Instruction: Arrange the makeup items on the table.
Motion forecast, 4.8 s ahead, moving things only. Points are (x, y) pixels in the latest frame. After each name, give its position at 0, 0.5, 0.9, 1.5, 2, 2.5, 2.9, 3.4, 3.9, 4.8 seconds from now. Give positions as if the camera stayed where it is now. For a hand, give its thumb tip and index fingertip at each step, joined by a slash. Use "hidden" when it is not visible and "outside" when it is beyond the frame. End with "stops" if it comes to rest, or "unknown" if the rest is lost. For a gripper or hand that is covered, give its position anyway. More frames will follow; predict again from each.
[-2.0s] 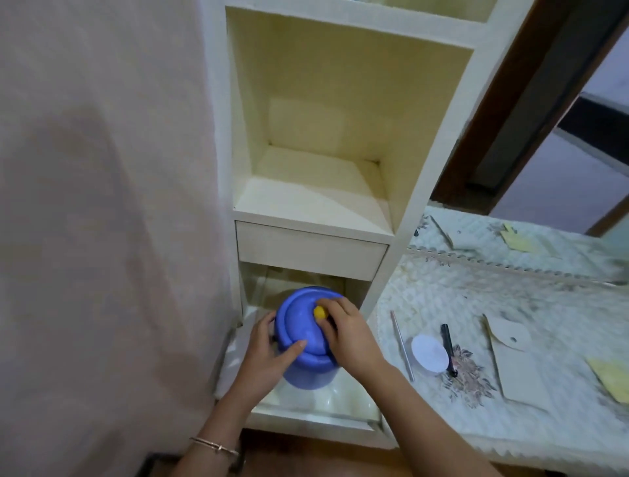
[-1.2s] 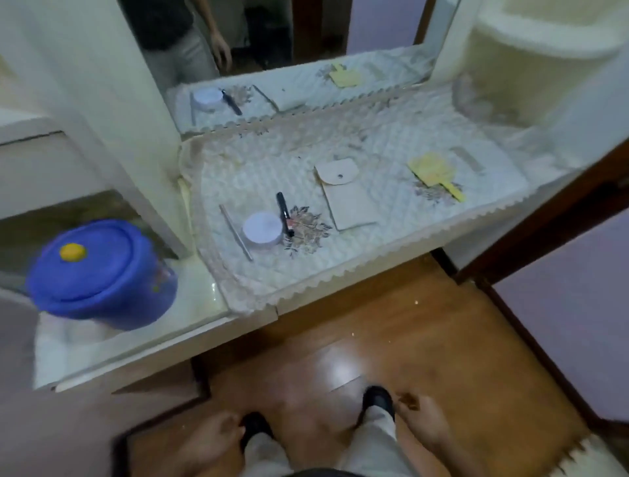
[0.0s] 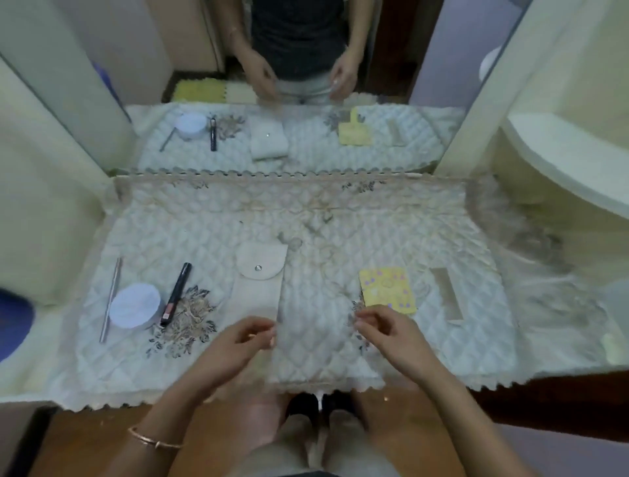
white snap pouch: (257, 290) (263, 291) (276, 294) (303, 261) (309, 277) (300, 290) (252, 324) (233, 324) (285, 321) (264, 309)
bunch of silver makeup brushes: hidden hidden hidden (323, 222) (323, 222) (310, 243) (314, 233) (320, 295) (325, 290) (325, 290)
left hand: (274, 332)/(279, 327) (271, 304)/(236, 285) (285, 285)/(264, 276) (311, 283)/(296, 255) (312, 302)/(302, 271) (303, 319)/(290, 289) (262, 337)/(246, 314) (244, 335)/(223, 319) (290, 323)/(280, 316) (255, 278)/(250, 288)
right hand: (356, 325)/(352, 318) (286, 268)/(266, 251) (282, 237)/(275, 241) (365, 156)/(363, 183) (342, 197)/(335, 193) (313, 253)/(317, 246) (349, 196)/(350, 192) (321, 256)/(321, 253) (293, 222)/(291, 206) (316, 298)/(309, 294)

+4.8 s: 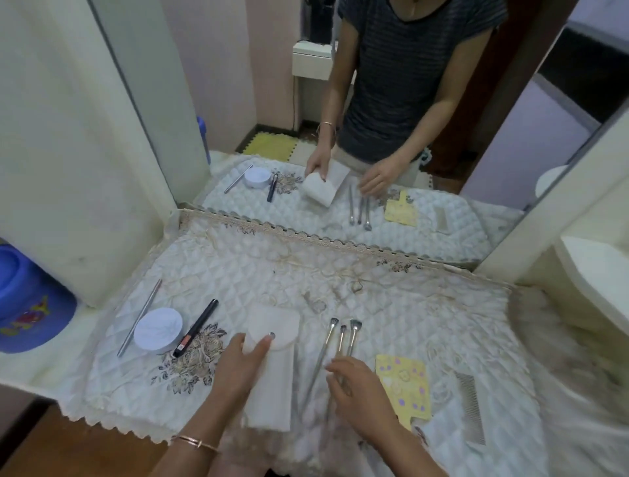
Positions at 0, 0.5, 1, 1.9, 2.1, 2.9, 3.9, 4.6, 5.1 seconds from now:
white snap pouch: (271, 368) (291, 363) (302, 372) (271, 353) stops
black makeup pen: (196, 329) (196, 329) (196, 329) (194, 308) (186, 306) (196, 337) (130, 327) stops
short black pen cap: hidden hidden hidden hidden (209, 296) (242, 348) hidden (237, 353) (237, 353)
round white powder compact: (158, 329) (158, 329) (158, 329) (158, 329) (158, 329) (158, 329) (162, 310) (170, 316) (190, 337)
left hand: (272, 334)/(264, 342) (291, 334)/(276, 329) (289, 352)/(277, 342) (206, 317)/(211, 316) (208, 323)/(209, 322) (242, 341)/(233, 341) (144, 299)/(162, 301) (153, 301)/(183, 305) (195, 353)/(193, 321)
right hand: (325, 372)/(320, 364) (360, 393)/(358, 377) (374, 387)/(371, 375) (218, 302)/(226, 298) (232, 292)/(232, 290) (249, 341)/(253, 342) (135, 324)/(163, 288) (200, 276)/(197, 287) (217, 281)/(213, 297)

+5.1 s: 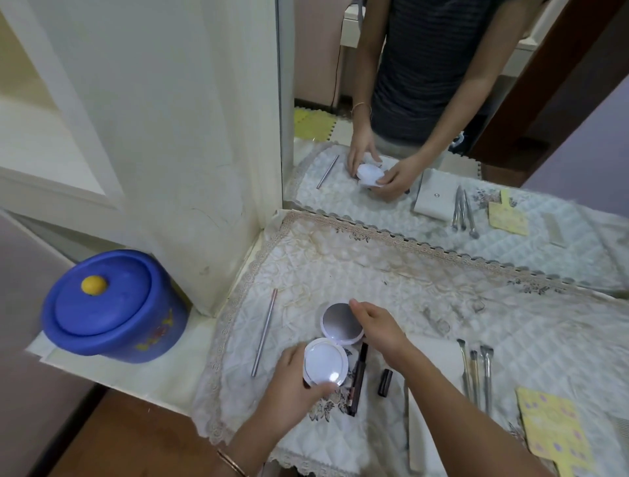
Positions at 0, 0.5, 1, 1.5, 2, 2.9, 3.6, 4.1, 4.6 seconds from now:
black makeup pen: (358, 379) (358, 379) (358, 379) (358, 379) (358, 379) (358, 379) (376, 385) (357, 376) (358, 372)
short black pen cap: (384, 383) (384, 383) (384, 383) (384, 383) (384, 383) hidden (387, 384) (379, 376) (372, 368)
round white powder compact: (326, 361) (339, 372) (336, 374) (336, 374) (336, 374) (336, 373) (334, 362) (336, 361) (321, 356)
slim silver makeup pencil: (264, 332) (264, 332) (261, 320) (273, 320) (274, 359) (303, 374) (300, 369) (297, 364) (294, 360)
small silver pencil cap: hidden hidden hidden (298, 302) (331, 324) hidden hidden hidden (304, 359)
left hand: (335, 380)/(321, 339) (349, 399)/(325, 348) (264, 323)/(259, 328) (277, 324)/(274, 326) (290, 344)/(282, 351) (309, 355)/(311, 344) (320, 348)/(309, 324) (341, 397)/(334, 350) (354, 441)/(357, 375)
right hand: (350, 299)/(343, 315) (358, 305)/(346, 307) (318, 298)/(314, 293) (297, 287)/(303, 289) (328, 308)/(337, 311) (320, 409)/(342, 357) (374, 375)/(383, 380) (373, 368)/(373, 375) (369, 367)/(371, 366)

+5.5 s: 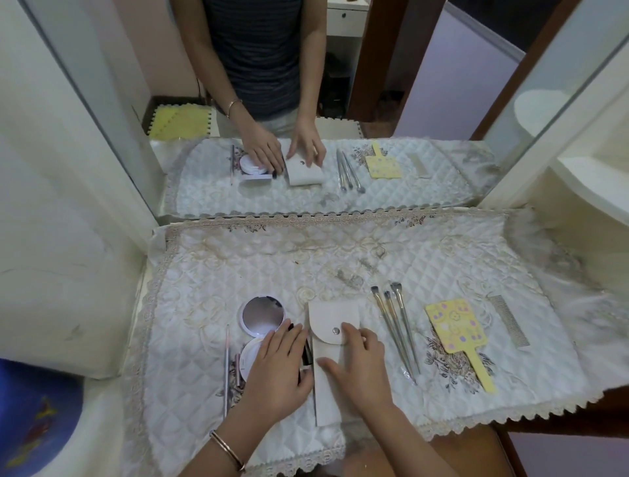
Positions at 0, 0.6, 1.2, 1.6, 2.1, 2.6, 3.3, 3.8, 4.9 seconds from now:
bunch of silver makeup brushes: (398, 329) (400, 326) (387, 332) (383, 353) (386, 348) (388, 347) (380, 337) stops
yellow hand mirror: (458, 329) (458, 329) (458, 329) (458, 329) (458, 329) (458, 329) (453, 324) (405, 335) (412, 336)
small pale comb: (508, 321) (508, 321) (508, 321) (508, 321) (508, 321) (508, 321) (508, 321) (508, 321) (441, 338)
left hand: (308, 372)/(302, 340) (367, 378)/(335, 330) (366, 376)/(330, 336) (365, 376)/(335, 335) (380, 381)/(353, 356) (395, 373)/(379, 350) (400, 377)/(372, 350) (400, 380)/(379, 347) (422, 354)/(399, 344)
right hand: (319, 355)/(342, 321) (397, 321)/(407, 309) (384, 327)/(385, 320) (366, 348)/(379, 335) (377, 335)/(384, 329) (404, 339)/(397, 329) (440, 331)/(449, 310) (403, 346)/(404, 320) (446, 343)/(440, 320)

